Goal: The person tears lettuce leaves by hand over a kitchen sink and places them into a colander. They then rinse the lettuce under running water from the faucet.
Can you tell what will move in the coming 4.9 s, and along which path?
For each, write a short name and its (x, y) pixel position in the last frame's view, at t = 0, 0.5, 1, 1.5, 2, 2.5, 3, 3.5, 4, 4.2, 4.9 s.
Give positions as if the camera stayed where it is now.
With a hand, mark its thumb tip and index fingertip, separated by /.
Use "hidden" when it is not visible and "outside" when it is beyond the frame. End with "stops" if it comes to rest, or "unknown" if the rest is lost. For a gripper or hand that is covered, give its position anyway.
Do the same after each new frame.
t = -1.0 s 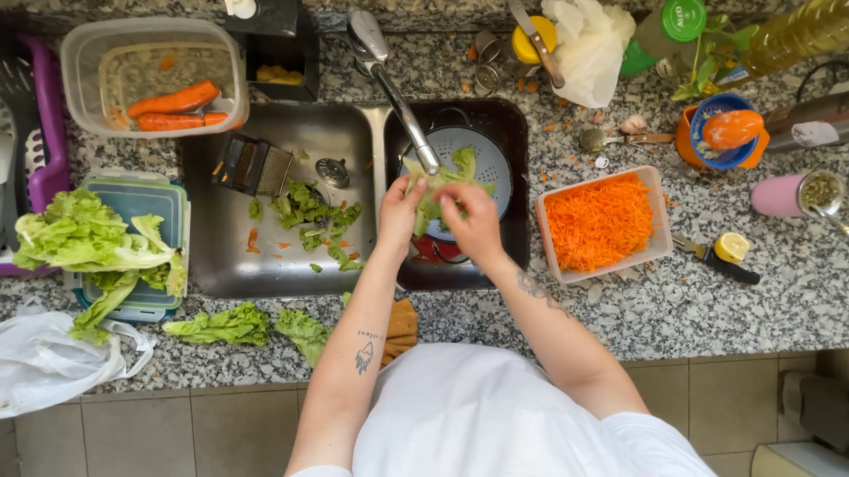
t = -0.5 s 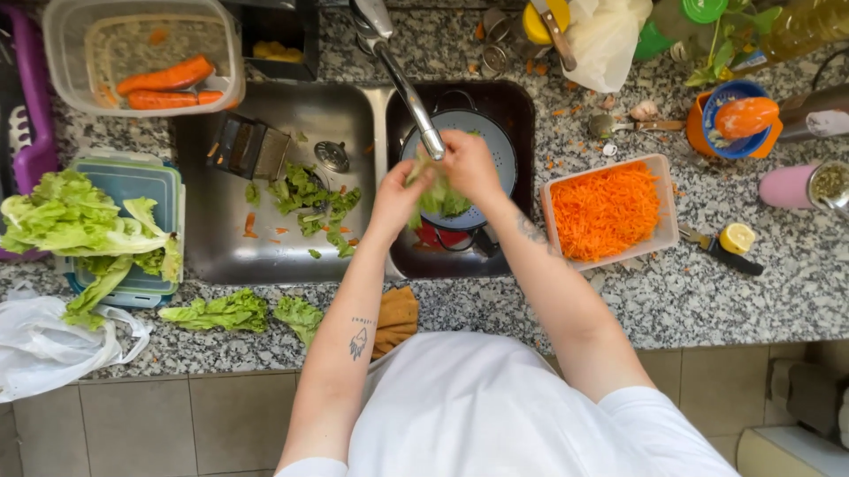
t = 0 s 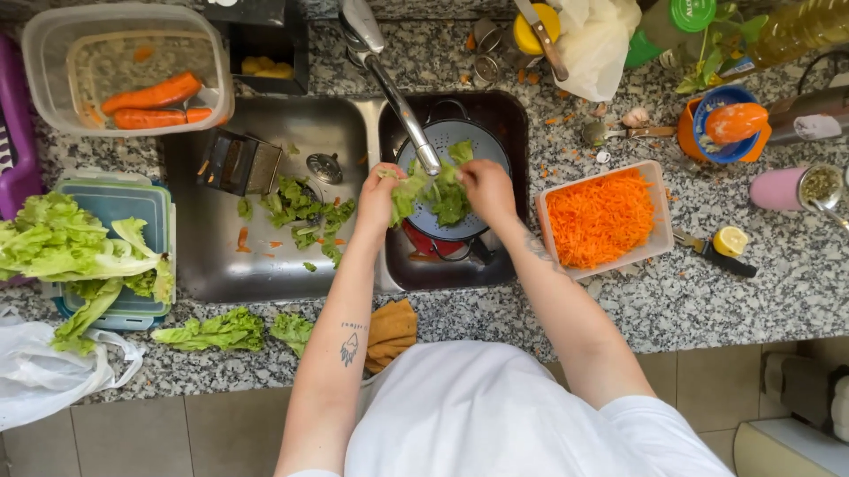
green lettuce leaf: (417, 188) (404, 171) (424, 184) (423, 176) (445, 168) (442, 177) (430, 184) (430, 182) (429, 181) (432, 185) (443, 184)
left hand: (392, 175)/(400, 172) (405, 156)/(398, 158) (422, 161)/(415, 168) (436, 179)/(426, 159) (414, 171)/(415, 164) (431, 173)/(422, 166) (427, 162)/(419, 165) (431, 173)/(423, 172) (433, 183)/(427, 173) (425, 185)/(424, 171) (425, 171)/(424, 168)
right hand: (461, 174)/(459, 173) (409, 197)/(417, 177) (440, 198)/(441, 192) (439, 160)/(428, 137) (471, 155)/(473, 152) (456, 171)/(461, 156) (451, 169)/(454, 177) (433, 182)/(443, 175) (435, 188)/(442, 172) (446, 180)/(444, 175) (453, 167)/(454, 171)

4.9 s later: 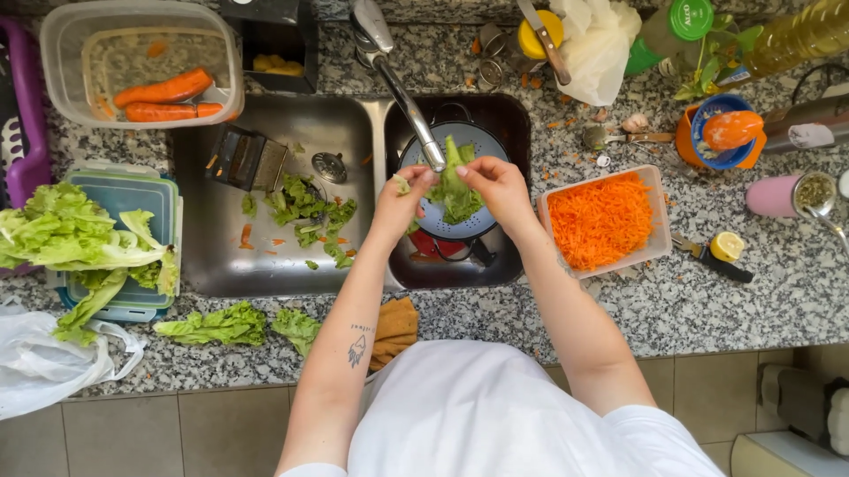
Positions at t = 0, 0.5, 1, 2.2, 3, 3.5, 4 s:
green lettuce leaf: (448, 186) (439, 196) (431, 209) (428, 194) (428, 193) (418, 184) (413, 175)
left hand: (430, 172)/(429, 170) (438, 181)/(437, 172) (435, 195)/(428, 184) (417, 172)/(420, 172) (436, 189)/(432, 181) (424, 163)/(421, 167) (424, 162)/(423, 168)
right hand: (458, 169)/(459, 173) (437, 182)/(446, 179) (434, 195)/(437, 180) (458, 166)/(462, 165) (438, 159)/(441, 161) (452, 165)/(459, 163) (441, 173)/(441, 167)

